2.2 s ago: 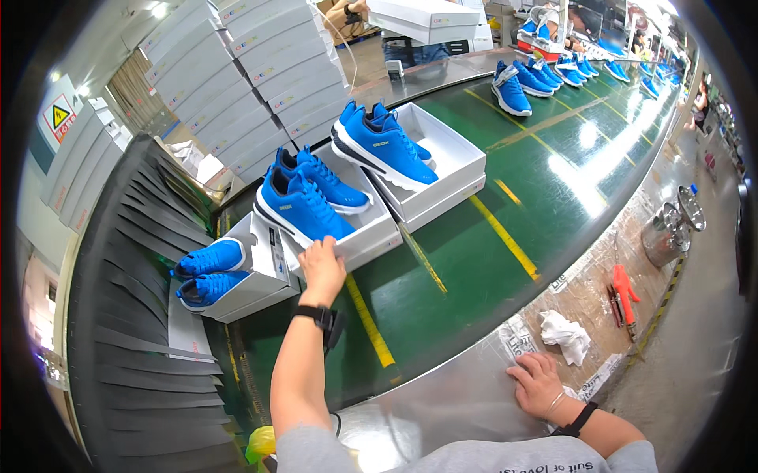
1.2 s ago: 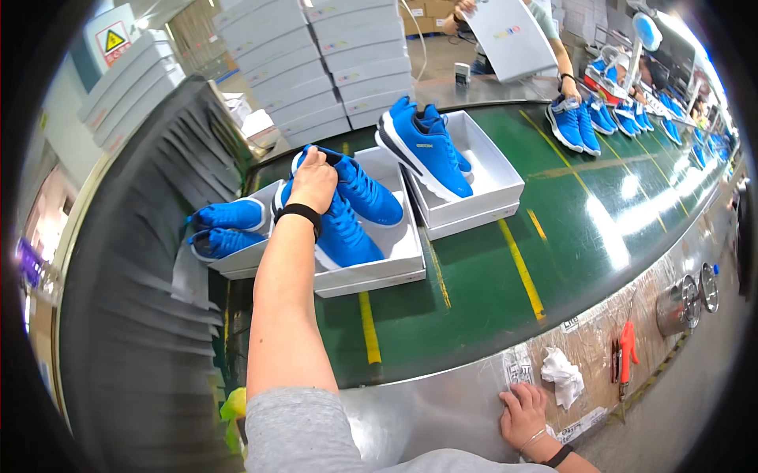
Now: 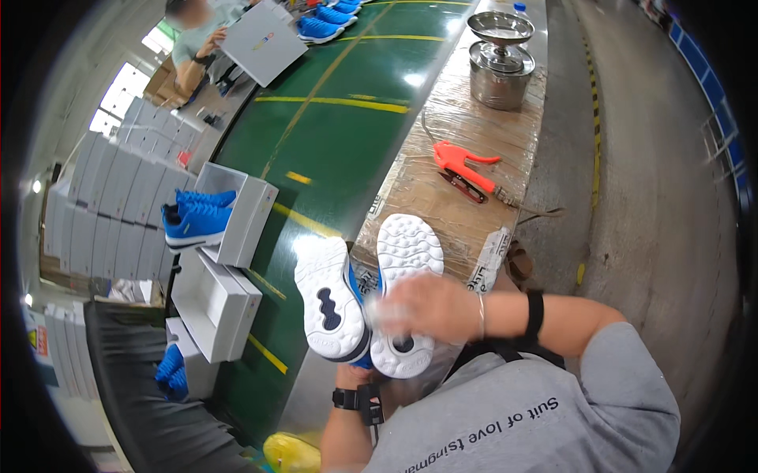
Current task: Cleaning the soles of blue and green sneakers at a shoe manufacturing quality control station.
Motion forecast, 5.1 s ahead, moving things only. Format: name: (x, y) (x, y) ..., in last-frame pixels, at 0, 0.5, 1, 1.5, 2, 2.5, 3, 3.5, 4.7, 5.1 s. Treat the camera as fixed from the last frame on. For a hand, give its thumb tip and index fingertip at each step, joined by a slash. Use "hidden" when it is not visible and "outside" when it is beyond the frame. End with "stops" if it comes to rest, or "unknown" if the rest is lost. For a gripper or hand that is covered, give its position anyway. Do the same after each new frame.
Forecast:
pair of blue sneakers: (367, 296) (371, 300) (385, 274) (407, 298) (393, 274) (255, 268) (173, 333) (185, 354) stops
pair of blue sneakers: (197, 220) (197, 220) (197, 220) (197, 220) (197, 220) (197, 220) (197, 220) (197, 220) (179, 256) (329, 228)
white shoebox: (237, 215) (237, 215) (237, 215) (237, 215) (237, 215) (237, 215) (237, 215) (213, 234) stops
white cleaning cloth: (381, 312) (396, 302) (353, 332) (320, 302) (383, 226) (441, 247) (407, 275) (407, 274) (396, 193) (469, 4)
left hand: (361, 303)/(384, 294) (362, 303)/(386, 293) (353, 304)/(371, 289) (354, 294)/(365, 277) (363, 294)/(379, 280) (251, 317)/(257, 301) (162, 346)/(164, 348) (248, 267)/(232, 257) (148, 284)/(148, 278) (281, 259)/(277, 257)
right hand: (409, 321)/(382, 325) (427, 312)/(403, 316) (389, 314)/(352, 327) (345, 272)/(314, 282) (415, 243)/(384, 238) (476, 260)/(443, 262) (437, 288)/(409, 285) (436, 287)/(409, 285) (419, 210)/(394, 201) (473, 10)/(464, 1)

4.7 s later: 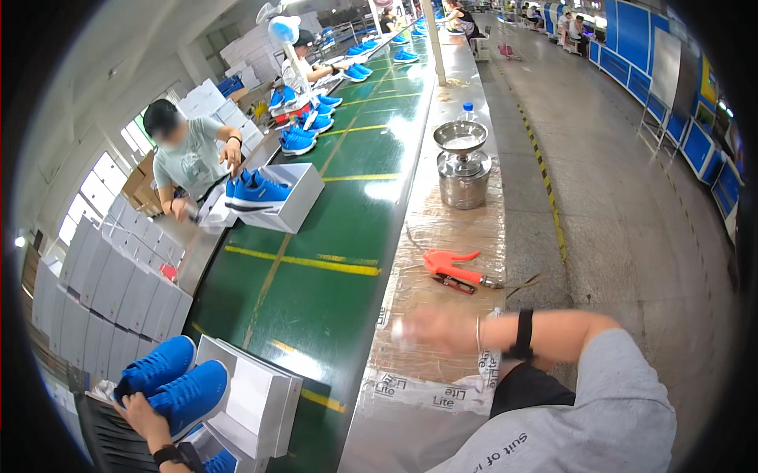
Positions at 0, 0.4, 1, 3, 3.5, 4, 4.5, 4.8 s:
pair of blue sneakers: (175, 384) (344, 373) (401, 363) (410, 386) (396, 392) (397, 384) (400, 365) (387, 381)
white cleaning cloth: (403, 331) (450, 124) (440, 140) (342, 439) (405, 379) (446, 323) (429, 412) (454, 323)
left hand: (145, 409)/(144, 402) (303, 401)/(296, 398) (382, 426)/(362, 395) (366, 439)/(376, 426) (362, 423)/(375, 410) (362, 417)/(376, 404) (360, 405)/(380, 385) (337, 398)/(355, 383)
right hand: (422, 341)/(401, 338) (454, 129)/(444, 119) (449, 145)/(435, 139) (380, 433)/(356, 441) (436, 387)/(415, 389) (461, 338)/(443, 337) (459, 411)/(437, 423) (471, 328)/(451, 324)

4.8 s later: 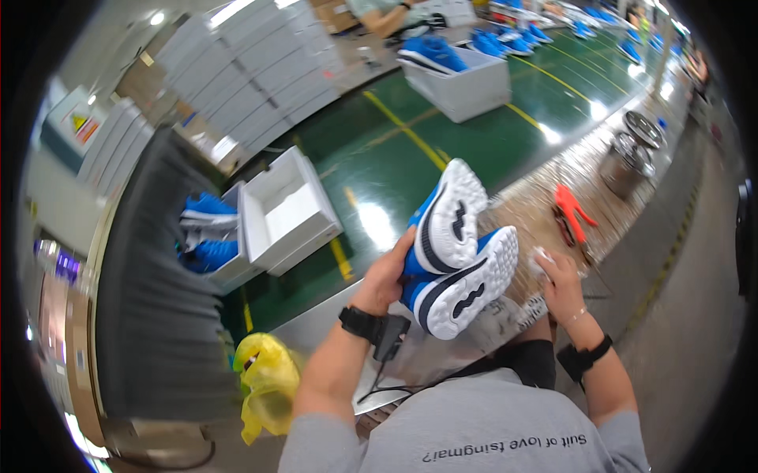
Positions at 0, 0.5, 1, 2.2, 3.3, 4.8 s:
pair of blue sneakers: (456, 251) (217, 190) (259, 210) (223, 228) stops
white shoebox: (288, 210) (288, 210) (288, 210) (271, 210) (250, 233) (250, 233)
pair of blue sneakers: (432, 54) (432, 54) (432, 54) (432, 54) (432, 54) (365, 136)
white shoebox: (462, 85) (462, 85) (462, 85) (462, 85) (440, 108) (375, 178)
white cleaning cloth: (539, 260) (495, 270) (493, 267) (529, 251) (526, 254) (519, 247)
left hand: (407, 227)/(427, 233) (232, 227)/(220, 210) (253, 240)/(243, 218) (306, 239)/(277, 218) (412, 129)/(408, 117) (329, 119)/(326, 113)
right hand: (546, 278)/(537, 258) (504, 288)/(491, 271) (503, 289)/(490, 273) (535, 264)/(536, 240) (527, 272)/(531, 245) (519, 263)/(525, 240)

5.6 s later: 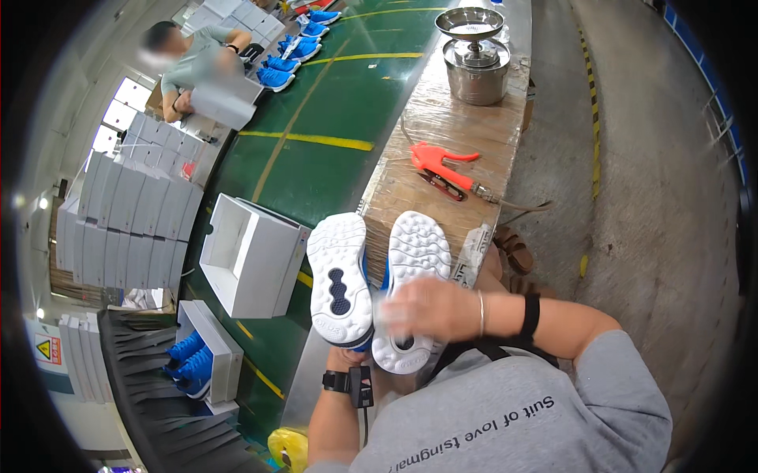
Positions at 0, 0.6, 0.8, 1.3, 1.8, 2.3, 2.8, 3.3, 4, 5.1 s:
pair of blue sneakers: (377, 287) (372, 284) (367, 283) (375, 278) (396, 284) (392, 277) (393, 282) (399, 284) (399, 291) (399, 281)
white cleaning cloth: (385, 315) (408, 196) (420, 241) (395, 260) (357, 230) (344, 213) (357, 271) (360, 224) (359, 233) (380, 215)
left hand: (342, 310)/(360, 296) (351, 322)/(370, 308) (352, 322)/(370, 306) (358, 308)/(374, 286) (364, 293)/(377, 280) (363, 293)/(375, 281) (361, 301)/(377, 289) (359, 298)/(372, 286) (361, 301)/(374, 292) (367, 276)/(379, 269)
right hand: (412, 323)/(388, 323) (424, 212)/(407, 207) (439, 258)/(416, 251) (418, 270)/(394, 267) (385, 235)/(356, 237) (356, 214)/(343, 216) (374, 279)/(349, 279) (365, 226)/(352, 223) (359, 235)/(347, 236) (382, 217)/(367, 215)

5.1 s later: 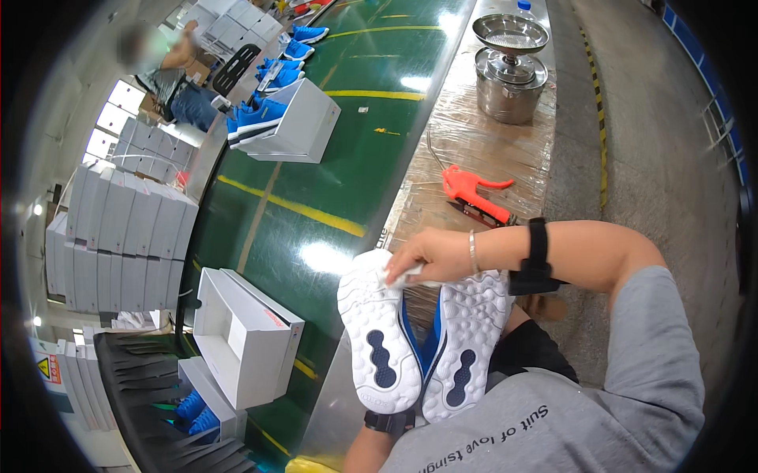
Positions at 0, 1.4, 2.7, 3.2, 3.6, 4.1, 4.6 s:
pair of blue sneakers: (420, 337) (203, 357) (184, 368) stops
white shoebox: (246, 337) (246, 337) (212, 346) (215, 356) stops
pair of small blue sneakers: (255, 118) (255, 118) (255, 118) (255, 118) (243, 186) (233, 268) (240, 263)
small white shoebox: (294, 124) (294, 124) (294, 124) (290, 153) (283, 184) (264, 283) (264, 283)
white cleaning cloth: (403, 276) (459, 282) (451, 236) (452, 247) (451, 246) stops
left hand: (384, 332)/(397, 322) (191, 383)/(184, 376) (255, 315)/(219, 295) (292, 174)/(273, 165) (298, 206)/(286, 203) (252, 283)/(234, 259) (252, 296)/(238, 277)
right hand: (405, 278)/(386, 276) (462, 278)/(451, 259) (468, 247)/(454, 225) (471, 267)/(453, 241) (470, 268)/(451, 244) (473, 254)/(456, 231) (467, 260)/(452, 236)

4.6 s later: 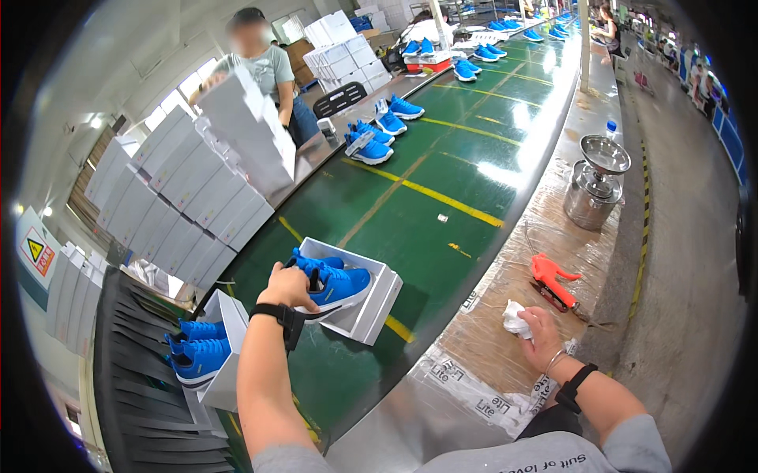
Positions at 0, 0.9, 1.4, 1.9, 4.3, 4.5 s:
pair of small blue sneakers: (328, 280) (504, 372) (496, 374) (503, 372) (502, 400) (507, 383)
white cleaning cloth: (516, 319) (472, 407) (481, 400) (490, 415) (452, 350) (473, 323)
left hand: (314, 318)/(303, 295) (417, 384)/(445, 377) (417, 390)/(440, 382) (426, 375)/(448, 368) (447, 402)/(461, 395) (452, 396)/(465, 389)
right hand: (525, 340)/(522, 315) (494, 418)/(476, 416) (495, 420)/(477, 418) (508, 423)/(490, 422) (472, 357)/(453, 359) (483, 336)/(467, 335)

